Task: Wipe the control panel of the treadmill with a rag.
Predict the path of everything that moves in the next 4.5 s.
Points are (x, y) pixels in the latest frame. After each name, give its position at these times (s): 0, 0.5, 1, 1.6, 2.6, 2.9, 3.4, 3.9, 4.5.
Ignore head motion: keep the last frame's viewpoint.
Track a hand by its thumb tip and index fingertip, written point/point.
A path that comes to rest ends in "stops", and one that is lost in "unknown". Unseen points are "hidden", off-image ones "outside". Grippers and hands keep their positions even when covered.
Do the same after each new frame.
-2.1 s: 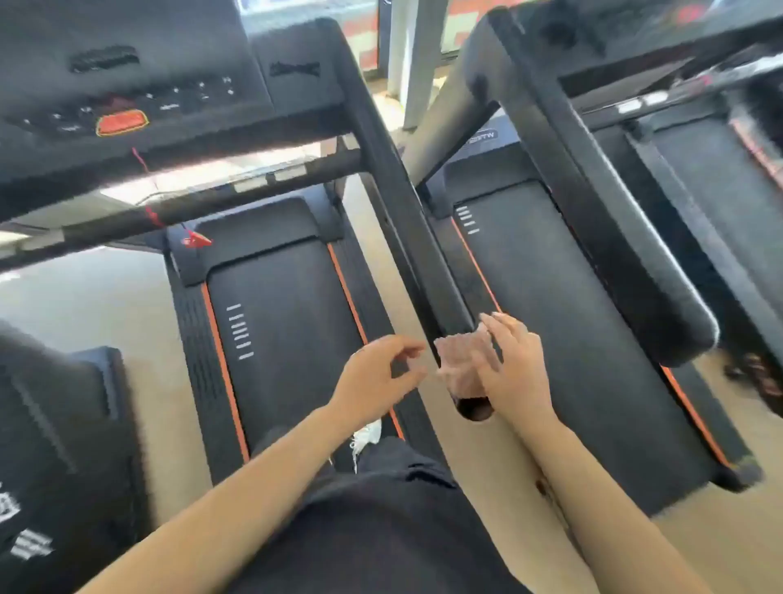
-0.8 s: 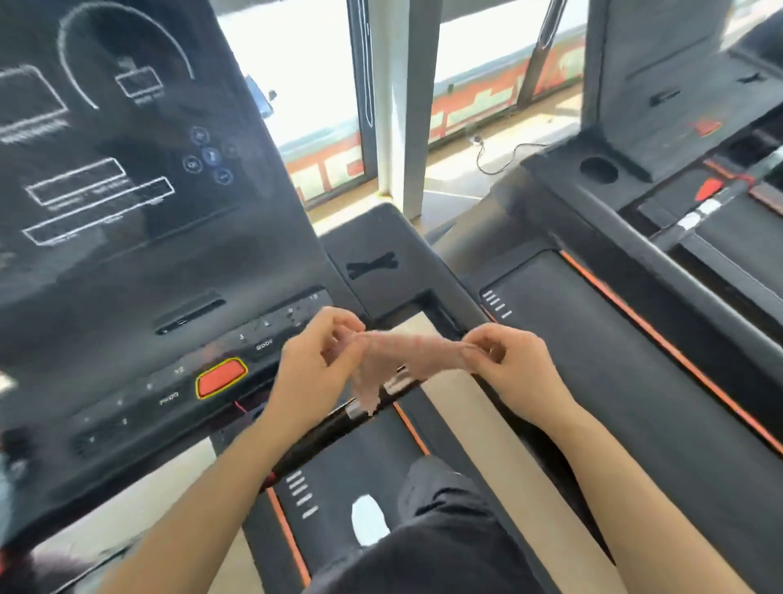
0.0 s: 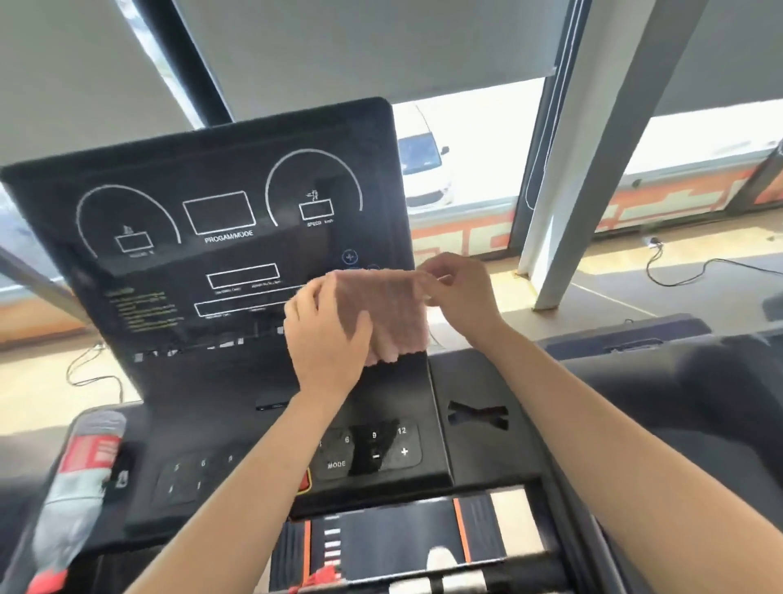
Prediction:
pink rag: (379, 314) (383, 314) (372, 284) (340, 176) (270, 199) (286, 299) (276, 292) (168, 183) (176, 269)
left hand: (361, 313)/(335, 279) (417, 337)/(421, 287) (408, 308)/(413, 259) (383, 196)/(368, 122) (327, 210)/(300, 160) (329, 282)/(286, 253) (317, 264)/(273, 244) (219, 147)/(161, 119) (215, 234)/(153, 214)
right hand: (420, 280)/(418, 279) (425, 276)/(427, 273) (421, 312)/(428, 286) (410, 317)/(418, 279) (366, 186)/(389, 117) (369, 190)/(390, 136) (370, 193)/(389, 142) (360, 186)/(370, 137) (210, 178)/(196, 135)

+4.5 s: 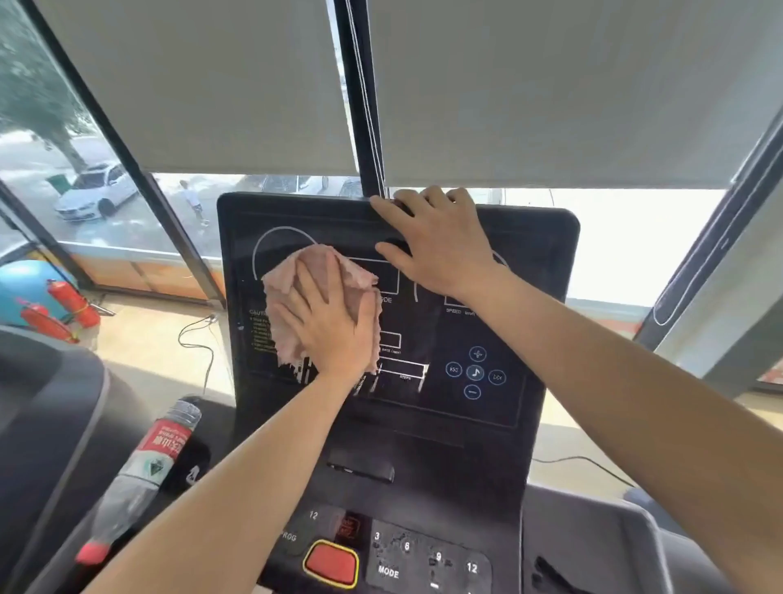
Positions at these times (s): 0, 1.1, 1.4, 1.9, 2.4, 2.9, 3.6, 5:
pink rag: (321, 306) (257, 237) (265, 259) (269, 396) (298, 415) (407, 450) (479, 514) (451, 545)
left hand: (364, 285)/(321, 252) (277, 200)/(224, 193) (262, 228)/(222, 217) (267, 365)/(231, 363) (325, 391)/(284, 383) (453, 429)/(399, 410) (515, 576)/(527, 521) (238, 534)/(226, 497)
right hand: (384, 239)/(386, 197) (372, 227)/(385, 191) (350, 242)/(349, 191) (351, 243)/(349, 188) (423, 338)/(423, 293) (509, 398)/(511, 356) (544, 575)/(550, 529) (403, 563)/(424, 515)

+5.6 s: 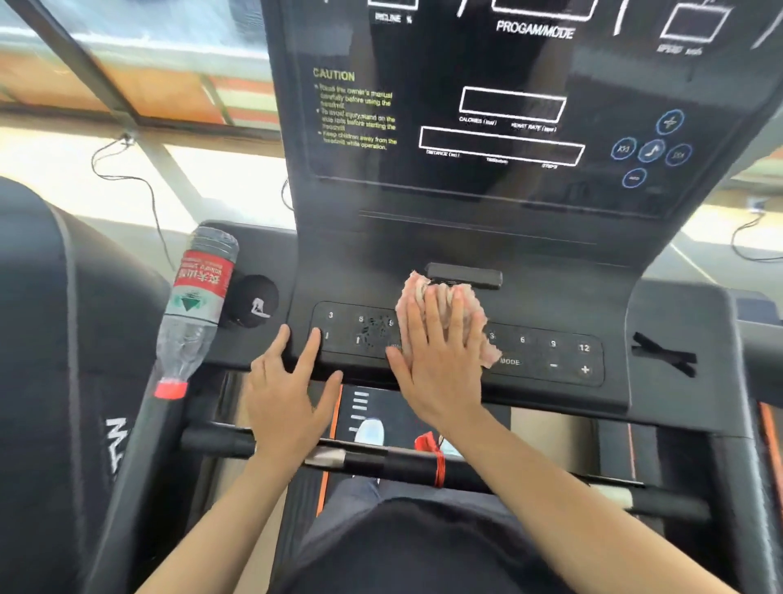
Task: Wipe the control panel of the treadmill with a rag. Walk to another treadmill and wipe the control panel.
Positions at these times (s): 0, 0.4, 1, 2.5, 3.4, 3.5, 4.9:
pink rag: (443, 316) (347, 299) (338, 351) (529, 372) outside outside outside
left hand: (332, 370)/(310, 334) (285, 378)/(261, 348) (276, 395)/(257, 354) (524, 359)/(538, 352) outside outside outside
right hand: (394, 344)/(420, 296) (301, 335)/(316, 282) (354, 389)/(311, 343) (572, 541)/(579, 524) outside outside outside

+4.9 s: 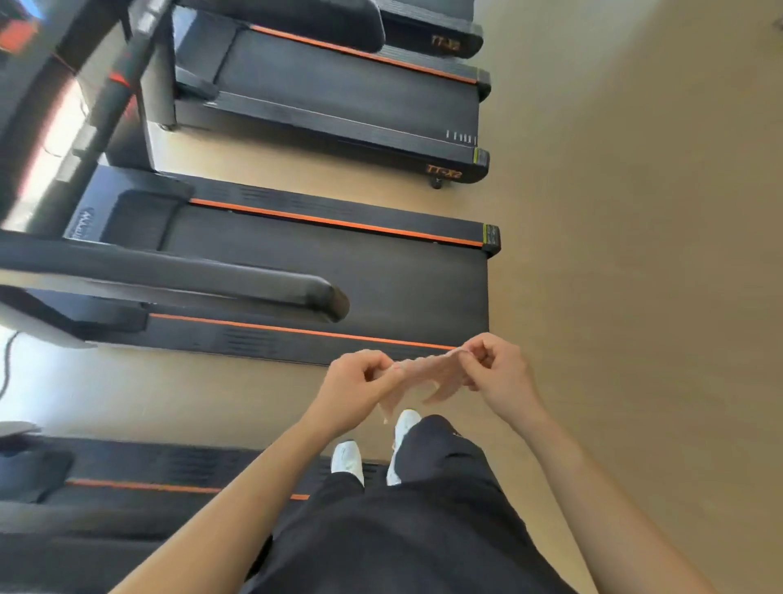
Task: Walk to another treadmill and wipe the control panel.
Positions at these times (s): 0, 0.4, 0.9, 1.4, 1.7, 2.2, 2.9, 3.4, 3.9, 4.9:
pink rag: (423, 375) (427, 226) (323, 133) (101, 34) outside outside outside outside outside outside
left hand: (405, 368)/(393, 387) (405, 205)/(408, 210) (289, 139)/(296, 136) (83, 73)/(87, 65) outside outside outside outside outside outside
right hand: (464, 357)/(462, 361) (458, 239)/(457, 239) (359, 119)/(357, 122) outside outside outside outside outside outside outside

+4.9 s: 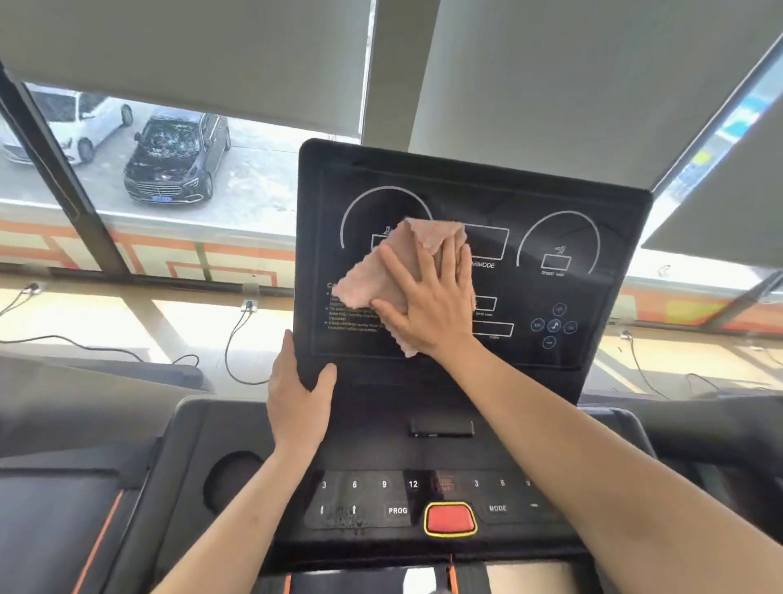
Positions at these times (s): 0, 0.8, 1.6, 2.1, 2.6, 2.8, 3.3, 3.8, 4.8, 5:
pink rag: (406, 276) (452, 317) (543, 213) (527, 333) (594, 258) (601, 238) (565, 373) (550, 407) (470, 387) (453, 391)
left hand: (328, 364)/(286, 328) (375, 368)/(296, 309) (414, 375)/(401, 304) (427, 385)/(404, 303) (434, 384)/(413, 310) (440, 379)/(416, 309) (438, 385)/(431, 319) (429, 381)/(426, 327) (393, 423)/(394, 388) (382, 417)/(386, 394)
right hand: (374, 298)/(386, 246) (419, 328)/(449, 290) (513, 209)/(555, 179) (517, 322)/(558, 320) (580, 234)/(624, 222) (620, 203)/(654, 186) (567, 352)/(603, 341) (534, 408)/(545, 374) (451, 413)/(435, 381) (443, 419)/(414, 390)

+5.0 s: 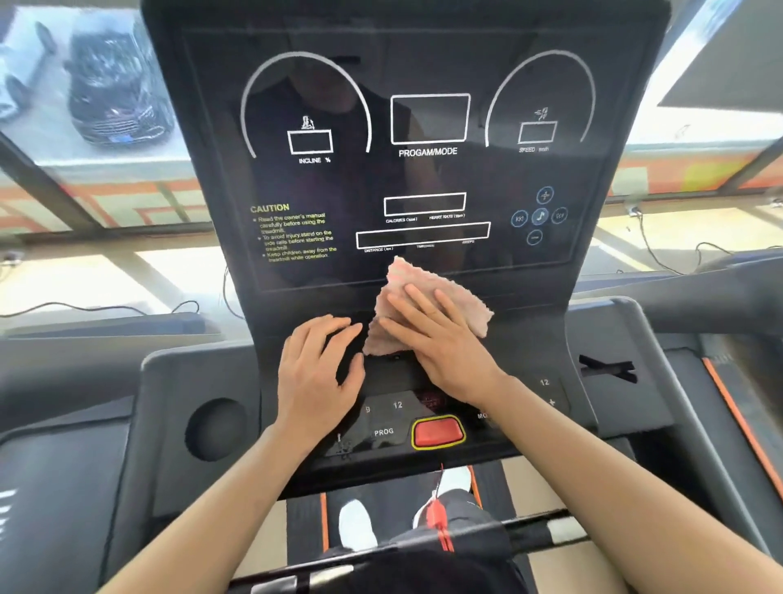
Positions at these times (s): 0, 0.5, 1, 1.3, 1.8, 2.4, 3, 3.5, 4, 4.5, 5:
pink rag: (428, 309) (433, 316) (362, 331) (315, 355) (329, 375) (414, 356) (472, 350) (564, 358) (568, 396) (513, 393) (492, 409)
left hand: (351, 348)/(352, 324) (416, 327)/(431, 302) (353, 344)/(351, 311) (298, 375)/(297, 343) (378, 410)/(344, 365) (397, 397)/(401, 353) (415, 421)/(397, 392) (427, 429)/(402, 390) (425, 435)/(400, 391) (420, 444)/(401, 392) (505, 447)/(496, 389)
right hand: (421, 339)/(384, 314) (455, 349)/(453, 321) (433, 367)/(439, 334) (433, 369)/(437, 337) (454, 384)/(451, 349) (460, 378)/(454, 346) (469, 386)/(467, 357) (552, 386)/(555, 358) (562, 413)/(565, 373) (478, 412)/(496, 370) (551, 432)/(553, 399)

